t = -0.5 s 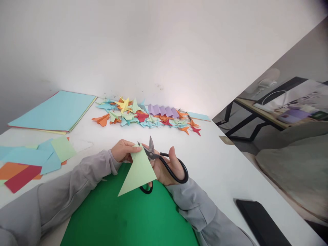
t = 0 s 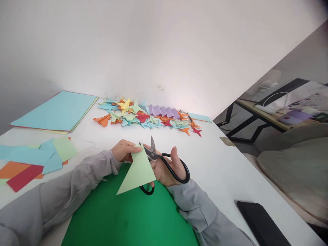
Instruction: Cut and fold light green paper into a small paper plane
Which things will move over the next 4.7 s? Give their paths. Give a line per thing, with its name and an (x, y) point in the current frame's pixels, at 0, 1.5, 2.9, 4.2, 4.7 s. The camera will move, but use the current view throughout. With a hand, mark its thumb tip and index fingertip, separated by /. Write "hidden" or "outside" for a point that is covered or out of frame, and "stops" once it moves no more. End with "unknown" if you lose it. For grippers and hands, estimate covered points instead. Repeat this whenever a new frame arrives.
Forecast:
black-handled scissors: (162, 163) (162, 162) (163, 163) (166, 155) (164, 155)
light green folded paper: (138, 170) (137, 171) (136, 169) (148, 146) (140, 136)
left hand: (144, 149)/(142, 154) (145, 149)/(141, 154) (143, 145)/(140, 152) (146, 155)/(148, 155) (144, 148)/(140, 146)
right hand: (172, 145)/(142, 145) (170, 144)/(139, 148) (172, 145)/(144, 144) (155, 156)/(159, 137) (160, 151)/(156, 137)

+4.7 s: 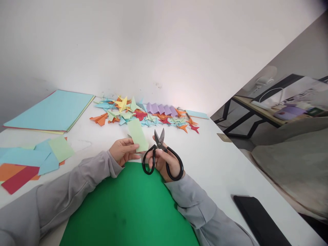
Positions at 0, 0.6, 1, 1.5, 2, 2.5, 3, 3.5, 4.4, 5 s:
black-handled scissors: (161, 153) (154, 163) (155, 160) (154, 161) (154, 162) (154, 163) (154, 162) (153, 163) (185, 143) (187, 147)
light green folded paper: (137, 135) (130, 132) (133, 134) (126, 134) (125, 134) (125, 133) (122, 132) (121, 131) (121, 126) (123, 128)
left hand: (141, 146)/(137, 145) (134, 137)/(133, 141) (139, 143)/(137, 144) (135, 139)/(136, 135) (137, 141)/(138, 139) (137, 141)/(137, 140) (138, 140)/(137, 138) (138, 139)/(136, 137) (134, 133)/(132, 135) (134, 135)/(134, 137)
right hand: (157, 149)/(154, 135) (159, 149)/(137, 149) (159, 147)/(145, 140) (158, 151)/(144, 141) (155, 155)/(143, 142) (156, 156)/(142, 142) (166, 148)/(140, 142) (168, 149)/(141, 141) (182, 145)/(187, 139) (148, 137)/(145, 140)

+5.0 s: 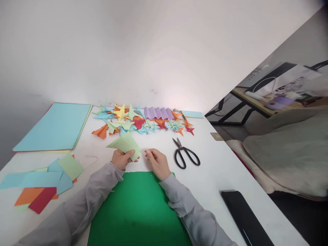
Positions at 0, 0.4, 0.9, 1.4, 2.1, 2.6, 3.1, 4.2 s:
light green folded paper: (126, 144) (129, 148) (138, 144) (135, 146) (137, 146) (145, 150) (146, 153) (139, 157)
light green paper strip: hidden hidden (126, 145) (67, 160) (67, 163) stops
left hand: (137, 150)/(136, 151) (138, 154)/(139, 154) (138, 156)/(134, 151) (64, 169)/(57, 161) (143, 153)/(129, 139) (149, 166)/(144, 148) (144, 160)/(139, 146) (132, 154)/(128, 142)
right hand: (149, 151)/(146, 153) (143, 153)/(143, 157) (146, 152)/(147, 154) (146, 155)/(146, 158) (141, 163)/(143, 166) (146, 160)/(149, 158) (154, 154)/(157, 147) (152, 159)/(144, 158)

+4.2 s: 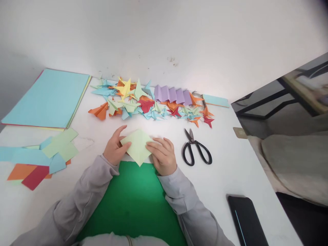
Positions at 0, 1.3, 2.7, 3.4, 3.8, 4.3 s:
left hand: (131, 142)/(128, 127) (126, 150)/(130, 150) (130, 148)/(131, 140) (131, 150)/(129, 143) (152, 170)/(149, 153) (151, 170)/(148, 153)
right hand: (154, 150)/(146, 148) (152, 153)/(148, 151) (150, 146)/(154, 149) (151, 145)/(154, 145) stops

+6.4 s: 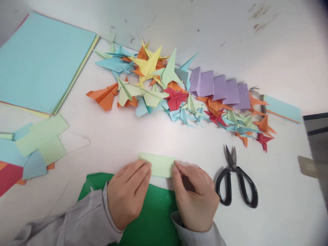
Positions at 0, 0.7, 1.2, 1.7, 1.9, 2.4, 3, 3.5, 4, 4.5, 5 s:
light green folded paper: (157, 165) (157, 165) (158, 165) (158, 164) (157, 162) (156, 162) (155, 169) (155, 171) (148, 173) (147, 168) (154, 169)
left hand: (147, 179)/(156, 171) (145, 178)/(153, 169) (158, 189)/(160, 167) (156, 189)/(159, 167) (155, 189)/(159, 167) (152, 197)/(154, 165) (149, 199)/(154, 174) (132, 180)/(138, 176) (132, 180)/(140, 176) (143, 181)/(141, 176) (134, 174)/(148, 171)
right hand: (175, 168)/(176, 165) (175, 168)/(175, 166) (175, 168)/(175, 166) (170, 173)/(169, 167) (159, 179)/(157, 171) (151, 181)/(153, 170) (147, 189)/(151, 175) (176, 183)/(167, 178) (155, 186)/(157, 174) (151, 178)/(148, 172) (167, 178)/(160, 170)

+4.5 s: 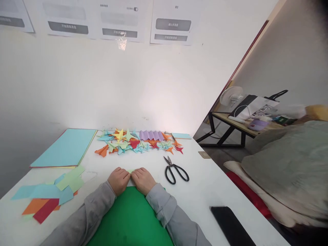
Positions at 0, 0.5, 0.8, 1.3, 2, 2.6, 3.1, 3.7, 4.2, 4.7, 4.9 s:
light green folded paper: (130, 173) (132, 170) (133, 170) (132, 174) (133, 174) (133, 168) (130, 169) (131, 168) (132, 173) (130, 184) (129, 185)
left hand: (129, 176)/(129, 180) (124, 171)/(130, 172) (125, 172)/(130, 172) (128, 176)/(133, 176) (129, 176)/(135, 176) (125, 170)/(129, 169) (120, 165)/(123, 164) (133, 173)/(130, 175) (131, 174)/(129, 175) (130, 171)/(129, 176) (130, 171)/(130, 175)
right hand: (133, 177)/(132, 178) (139, 173)/(137, 173) (140, 172)/(138, 167) (138, 176)/(134, 175) (138, 176)/(133, 174) (143, 171)/(139, 168) (140, 172)/(140, 175) (133, 180)/(137, 185) (136, 173)/(138, 171) (131, 178)/(136, 181) (131, 177)/(135, 180)

